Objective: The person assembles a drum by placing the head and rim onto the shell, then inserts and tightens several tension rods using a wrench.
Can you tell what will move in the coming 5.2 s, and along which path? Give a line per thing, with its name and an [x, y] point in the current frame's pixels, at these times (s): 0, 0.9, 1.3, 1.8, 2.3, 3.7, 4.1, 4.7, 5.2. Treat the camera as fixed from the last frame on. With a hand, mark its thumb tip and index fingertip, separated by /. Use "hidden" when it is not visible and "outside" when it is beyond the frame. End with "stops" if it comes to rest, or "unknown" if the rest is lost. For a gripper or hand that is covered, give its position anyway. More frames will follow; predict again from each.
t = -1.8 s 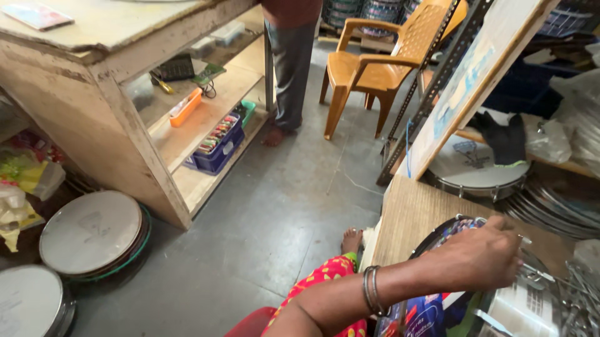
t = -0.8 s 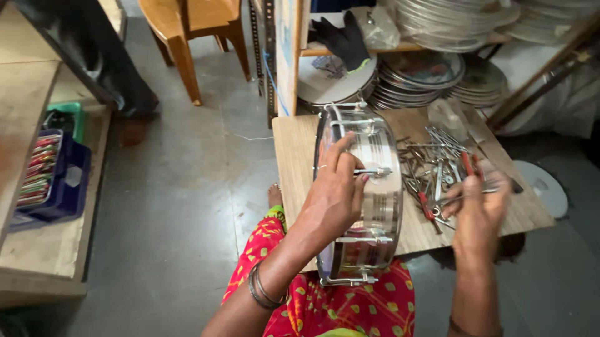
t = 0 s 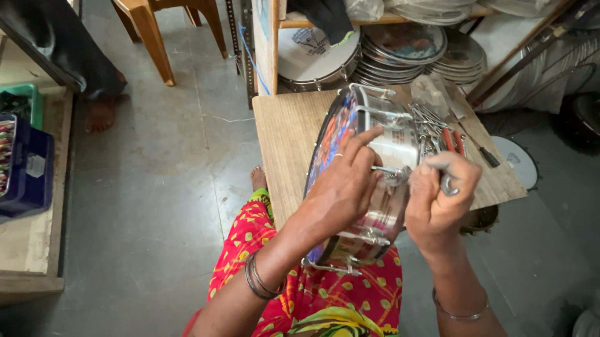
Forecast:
chrome snare drum with printed head: [364, 178] [363, 174] [360, 189] [359, 195] [357, 195] [358, 216] [358, 217] [352, 180] [360, 170]
silver open-ended wrench: [427, 177] [436, 173] [432, 226] [482, 186] [434, 155] hidden hidden hidden [458, 171]
left hand: [381, 174]/[375, 161] [380, 169]/[375, 158] [377, 146]/[364, 126] [369, 160]/[363, 151] [378, 175]/[367, 160] [379, 170]/[368, 140] [365, 154]/[359, 142] [348, 167]/[341, 162] [361, 168]/[361, 155]
right hand: [425, 171]/[440, 165] [443, 161]/[453, 167] [429, 217]/[445, 219] [505, 179]/[534, 168] [440, 152]/[452, 150] [396, 224]/[392, 226] [347, 255]/[343, 258] [342, 206]/[337, 209] [460, 158]/[467, 151]

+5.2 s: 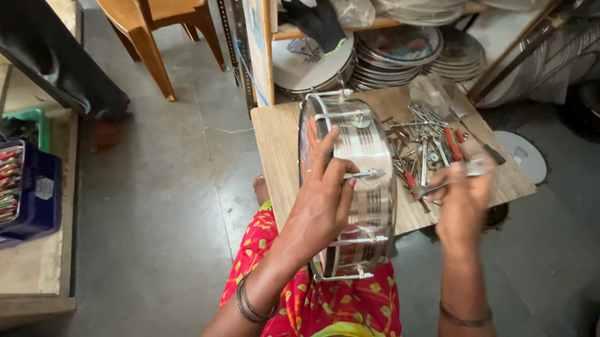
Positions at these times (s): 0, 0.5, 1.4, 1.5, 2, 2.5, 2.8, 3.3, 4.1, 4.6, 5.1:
chrome snare drum with printed head: [349, 185] [342, 187] [345, 187] [346, 188] [348, 199] [352, 218] [358, 215] [353, 214] [356, 228] [348, 229] [341, 179]
silver open-ended wrench: [450, 180] [412, 181] [415, 141] [417, 144] [415, 218] [479, 204] [428, 209] [422, 172] hidden hidden hidden
left hand: [350, 183]/[349, 171] [346, 186]/[351, 169] [361, 173]/[366, 157] [361, 173]/[364, 159] [362, 137]/[356, 107] [363, 186]/[356, 174] [371, 193]/[359, 178] [367, 186]/[357, 164] [364, 170]/[361, 145] [348, 157]/[344, 148] [333, 170]/[329, 160]
right hand: [452, 168]/[458, 160] [417, 170]/[435, 168] [419, 126]/[429, 118] [420, 130]/[429, 124] [409, 202]/[422, 200] [491, 192]/[517, 179] [426, 198]/[450, 200] [424, 151]/[441, 149] [387, 254]/[371, 256] [364, 275]/[351, 280] [343, 201]/[336, 210]

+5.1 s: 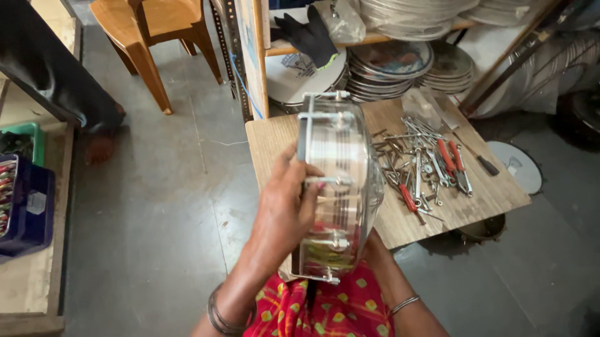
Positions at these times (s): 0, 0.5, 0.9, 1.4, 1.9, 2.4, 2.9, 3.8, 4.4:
chrome snare drum with printed head: [333, 187] [334, 181] [335, 184] [347, 183] [353, 188] [359, 201] [349, 204] [337, 201] [334, 194]
silver open-ended wrench: hidden [444, 188] [402, 201] [405, 186] [393, 188] [376, 208] [416, 258] [385, 145] [403, 209]
left hand: [320, 180]/[315, 171] [337, 188]/[334, 176] [342, 193]/[349, 178] [350, 195]/[358, 178] [348, 195]/[355, 180] [341, 179]/[320, 143] [339, 170]/[340, 147] [349, 201]/[350, 190] [349, 196]/[348, 185]
right hand: [337, 208]/[331, 218] [451, 173]/[469, 160] [406, 189]/[425, 193] [407, 175]/[421, 169] [390, 177]/[403, 161] [371, 200]/[383, 184] [396, 256]/[420, 238] [389, 121]/[390, 114] [407, 204]/[426, 211]

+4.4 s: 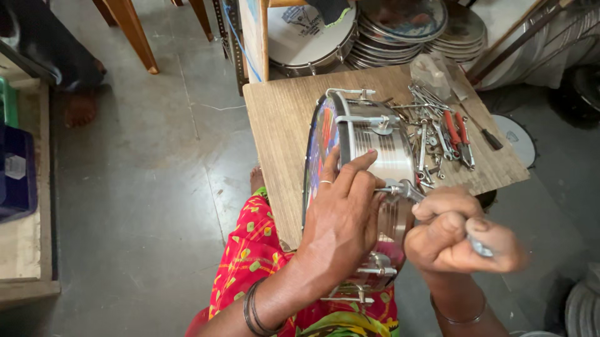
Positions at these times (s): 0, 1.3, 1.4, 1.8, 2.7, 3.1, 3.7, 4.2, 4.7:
chrome snare drum with printed head: [359, 195] [366, 196] [365, 195] [365, 196] [364, 199] [355, 220] [326, 145] [342, 183] [357, 197]
silver open-ended wrench: [444, 218] [453, 177] [466, 225] [446, 173] hidden hidden hidden hidden [429, 208]
left hand: [377, 197]/[378, 185] [375, 192]/[374, 177] [376, 195]/[375, 180] [378, 197]/[379, 185] [355, 138]/[355, 120] [343, 186]/[341, 163] [354, 175]/[350, 129] [369, 205]/[358, 168] [365, 151]/[362, 106]
right hand: [450, 212]/[474, 223] [445, 162]/[463, 150] [468, 199]/[496, 195] [451, 157]/[473, 147] [382, 244]/[369, 247] [357, 231]/[347, 234] [366, 202]/[359, 202] [375, 217]/[364, 215] [422, 200]/[416, 201]

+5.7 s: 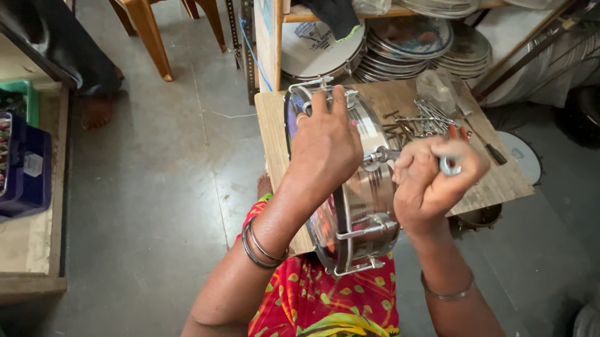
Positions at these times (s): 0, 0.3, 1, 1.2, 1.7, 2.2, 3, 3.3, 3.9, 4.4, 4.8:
chrome snare drum with printed head: [343, 178] [348, 175] [351, 178] [354, 178] [359, 183] [361, 182] [362, 196] stops
silver open-ended wrench: [417, 161] [411, 123] [422, 130] [475, 167] [421, 130] [446, 195] [511, 169] [469, 164] [424, 139] [432, 143] [481, 155]
left hand: [350, 126]/[334, 88] [356, 124]/[342, 85] [363, 127]/[351, 87] [367, 126]/[355, 86] [372, 140]/[364, 96] [378, 141]/[377, 96] [373, 145]/[373, 133] [364, 167]/[366, 150] [368, 173]/[369, 152] [368, 179]/[369, 161] [370, 165]/[370, 145]
right hand: [426, 138]/[442, 135] [418, 97]/[425, 96] [431, 103]/[438, 101] [489, 143]/[501, 140] [426, 97]/[427, 93] [459, 175]/[480, 177] [550, 147]/[561, 146] [488, 144]/[503, 143] [430, 121]/[444, 115] [438, 122]/[451, 118] [490, 129]/[507, 116]

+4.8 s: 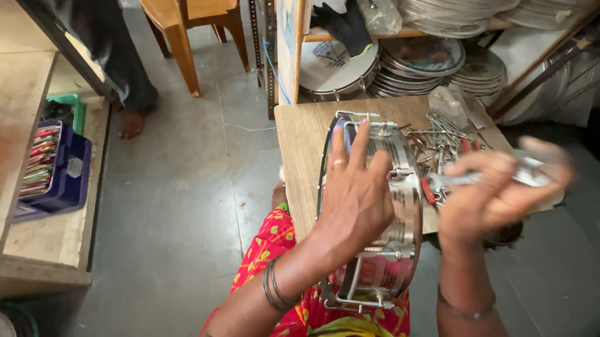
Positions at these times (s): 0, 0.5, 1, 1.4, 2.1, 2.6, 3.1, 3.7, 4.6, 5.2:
chrome snare drum with printed head: [371, 212] [379, 226] [383, 244] [384, 238] [359, 197] [368, 191] [370, 191] [378, 198] [350, 183] [364, 200]
silver open-ended wrench: [486, 178] hidden hidden hidden hidden [474, 191] [483, 196] [442, 205] [453, 230] [461, 247]
left hand: [381, 183]/[381, 164] [406, 190]/[389, 145] [409, 178]/[399, 162] [392, 165]/[388, 157] [369, 183]/[357, 179] [362, 146]/[367, 113] [381, 150]/[381, 113] [384, 162]/[385, 128] [391, 147]/[383, 120] [379, 159]/[385, 139]
right hand: [494, 154]/[510, 142] [399, 263]/[391, 259] [369, 278]/[357, 278] [373, 264]/[358, 263] [382, 207]/[368, 210] [457, 194]/[454, 192] [493, 179]/[518, 175] [438, 199]/[460, 201] [409, 149]/[420, 151] [445, 235]/[468, 235]

